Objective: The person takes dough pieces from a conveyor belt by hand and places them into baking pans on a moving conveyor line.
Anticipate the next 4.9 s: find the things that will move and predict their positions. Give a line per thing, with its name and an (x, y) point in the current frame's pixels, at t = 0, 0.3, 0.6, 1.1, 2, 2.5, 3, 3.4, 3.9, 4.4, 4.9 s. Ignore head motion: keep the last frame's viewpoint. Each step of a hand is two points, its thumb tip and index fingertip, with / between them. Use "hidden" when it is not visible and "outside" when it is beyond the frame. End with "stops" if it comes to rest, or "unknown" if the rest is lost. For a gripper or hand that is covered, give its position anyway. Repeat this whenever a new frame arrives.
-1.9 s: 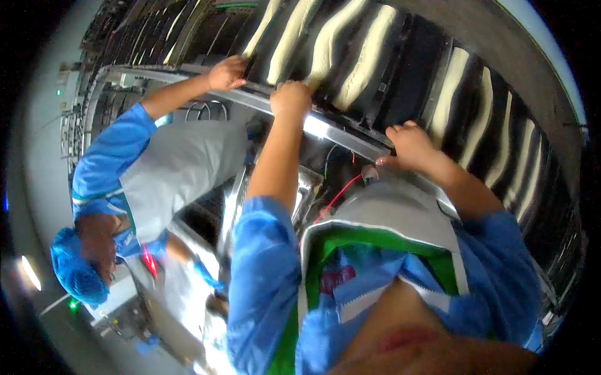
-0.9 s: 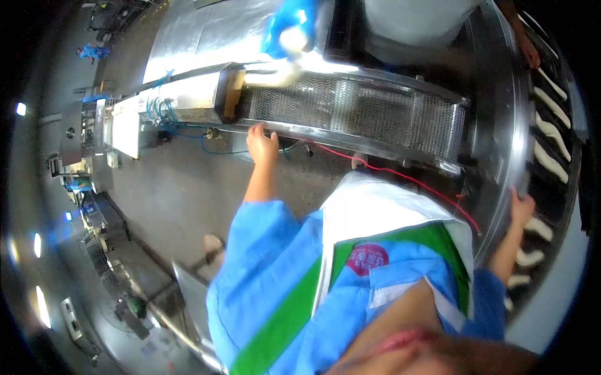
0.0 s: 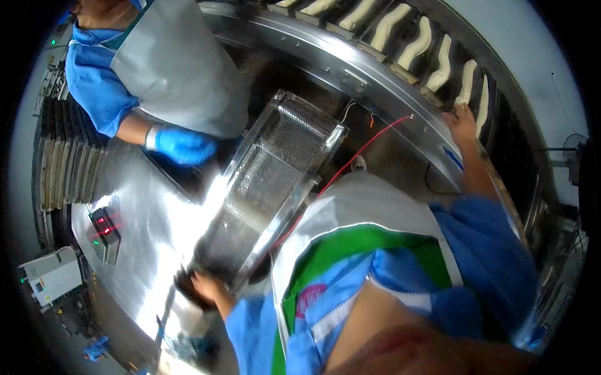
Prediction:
long pale dough log: hidden hidden hidden (203, 282) (212, 271) (217, 260) (227, 243) (235, 228) (251, 220) (235, 269) (238, 267)
long pale dough log: hidden hidden hidden hidden hidden hidden hidden (177, 301) (177, 301) (177, 301) (192, 261)
left hand: (203, 273)/(195, 271) (203, 272)/(194, 270) (210, 277)/(195, 277) (222, 285)/(204, 288) (221, 266)/(210, 260) (229, 247)/(220, 242) (217, 279)/(204, 271) (224, 265)/(211, 257) (235, 261)/(227, 258) (230, 309)/(220, 307) (233, 311)/(221, 308)
right hand: (445, 114)/(456, 102) (461, 129)/(473, 123) (452, 116)/(462, 112) (442, 110)/(455, 108) (376, 86)/(375, 70) (278, 179)/(260, 174) (250, 214)/(234, 212) (265, 194)/(252, 192) (284, 178)/(269, 175) (254, 232)/(242, 232) (249, 235)/(240, 235)

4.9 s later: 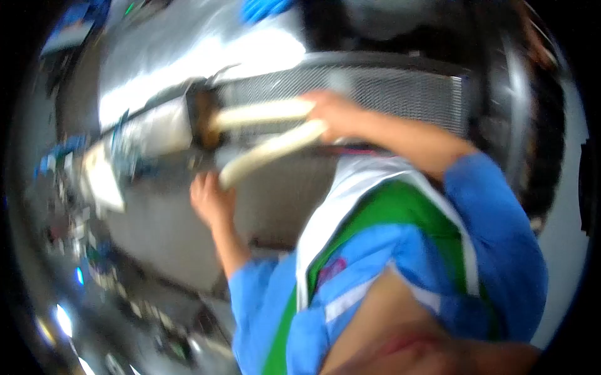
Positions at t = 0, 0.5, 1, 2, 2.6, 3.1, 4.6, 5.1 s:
long pale dough log: (272, 150) (311, 131) (379, 131) (550, 197) (530, 211) stops
long pale dough log: (265, 112) (309, 107) (371, 110) (556, 170) (524, 169) stops
long pale dough log: hidden hidden hidden hidden hidden hidden (247, 148) (571, 149)
left hand: (223, 188)/(213, 176) (253, 149)/(249, 133) (308, 143)/(296, 122) (532, 209)/(539, 198) (518, 187)/(521, 184) (374, 147)/(379, 133) (261, 114)/(238, 99) unknown
right hand: (324, 137)/(313, 127) (360, 131)/(349, 117) (412, 140)/(409, 123) (555, 192)/(555, 186) (529, 177)/(530, 165) (502, 213)/(506, 213) (496, 215)/(500, 224) (504, 223)/(511, 224)

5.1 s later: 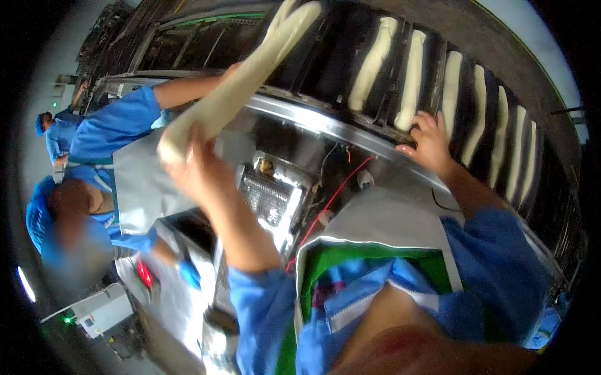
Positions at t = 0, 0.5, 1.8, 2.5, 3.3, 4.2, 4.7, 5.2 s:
long pale dough log: (239, 84) (347, 21) (173, 149) (173, 149) (173, 149) (173, 149) (173, 149) hidden
long pale dough log: hidden hidden hidden hidden hidden (226, 303) (215, 289) (192, 253)
left hand: (196, 131)/(179, 125) (322, 82)/(322, 78) (241, 308)/(232, 313) (232, 305)/(226, 305) (236, 312)/(224, 315) (227, 303)/(220, 302) (210, 309)/(206, 311) (156, 310)/(141, 290)
right hand: (402, 151)/(415, 133) (402, 140)/(416, 130) (336, 113)/(340, 88) (396, 131)/(410, 111) (419, 127)/(433, 115) (414, 146)/(422, 132) (423, 162)/(436, 149) (312, 183)/(305, 164)

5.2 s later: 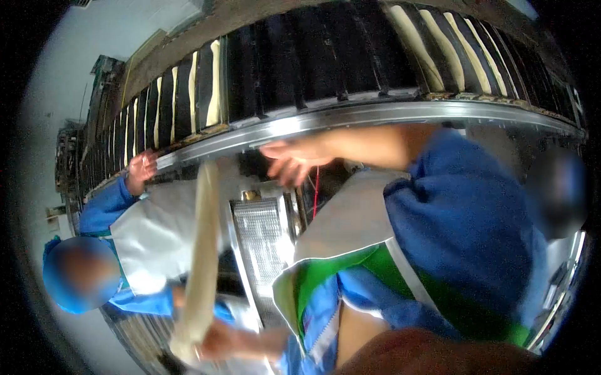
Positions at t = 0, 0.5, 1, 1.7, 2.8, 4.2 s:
long pale dough log: (200, 262) (337, 31) (347, 33) stops
left hand: (184, 330)/(167, 315) (348, 68)/(338, 34) (258, 179)/(247, 166) (284, 300)/(273, 300) (281, 333)/(275, 337) (284, 317)/(275, 319)
right hand: (264, 152)/(263, 152) outside/(322, 2) (349, 58)/(341, 42) (357, 59)/(352, 53) (363, 85)/(357, 70) (356, 81)/(362, 72)

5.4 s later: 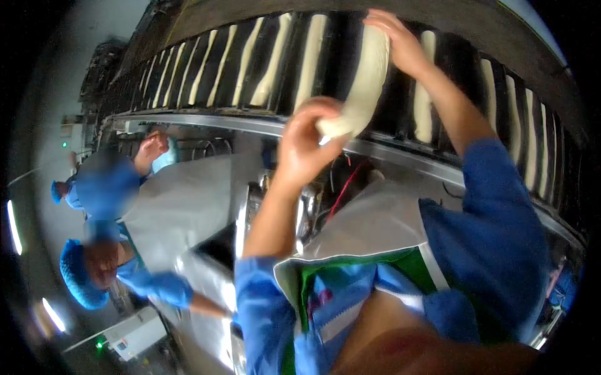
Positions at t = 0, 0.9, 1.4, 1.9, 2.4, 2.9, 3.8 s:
long pale dough log: (366, 84) (390, 75) stops
left hand: (346, 140)/(338, 114) (265, 286)/(256, 286) (271, 308)/(262, 309) (265, 320)/(257, 322) (267, 325)/(258, 328) (264, 322)/(257, 326) (257, 307)/(250, 309)
right hand: (379, 40)/(365, 22) (390, 113)/(387, 99) (388, 131)/(392, 111) (401, 140)/(405, 117) (399, 144)/(404, 129) (404, 138)/(409, 125) (397, 159)/(405, 143)

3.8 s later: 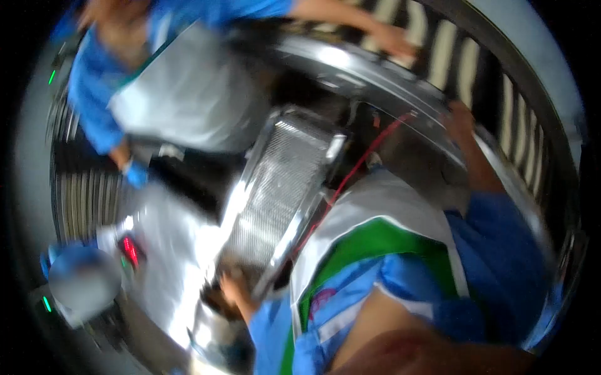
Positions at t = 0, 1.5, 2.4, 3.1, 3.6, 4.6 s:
long pale dough log: (228, 272) (501, 88) (492, 83) stops
left hand: (238, 269)/(226, 271) (346, 144)/(340, 129) (283, 214)/(274, 209) (263, 236)/(251, 233) (261, 242)/(244, 242) (264, 250)/(248, 253)
right hand: (445, 116)/(453, 105) (491, 114)/(496, 96) (490, 119)/(490, 114) (483, 111)/(484, 107) (484, 113)/(479, 100) (464, 82)/(471, 72)

